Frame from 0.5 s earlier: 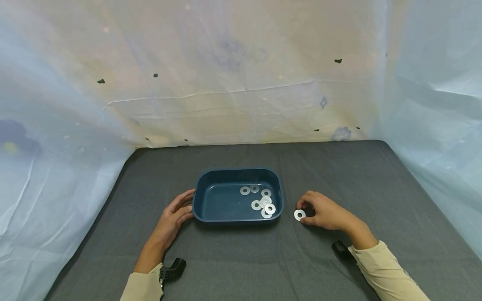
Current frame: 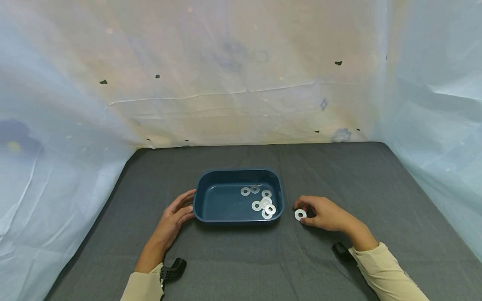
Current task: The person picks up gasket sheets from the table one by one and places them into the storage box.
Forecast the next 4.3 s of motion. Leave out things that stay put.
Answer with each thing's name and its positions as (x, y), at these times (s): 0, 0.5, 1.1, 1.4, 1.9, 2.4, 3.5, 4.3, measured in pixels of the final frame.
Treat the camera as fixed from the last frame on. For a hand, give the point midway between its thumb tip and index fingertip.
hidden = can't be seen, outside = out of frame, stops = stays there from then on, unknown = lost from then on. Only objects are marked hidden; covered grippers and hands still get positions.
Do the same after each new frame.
silver metal ring gasket: (300, 215) (300, 214) (301, 215) (300, 215) (300, 210) (300, 206) (300, 196) (289, 191)
right hand: (295, 216) (298, 217) (299, 218) (298, 217) (297, 213) (298, 210) (297, 199) (285, 195)

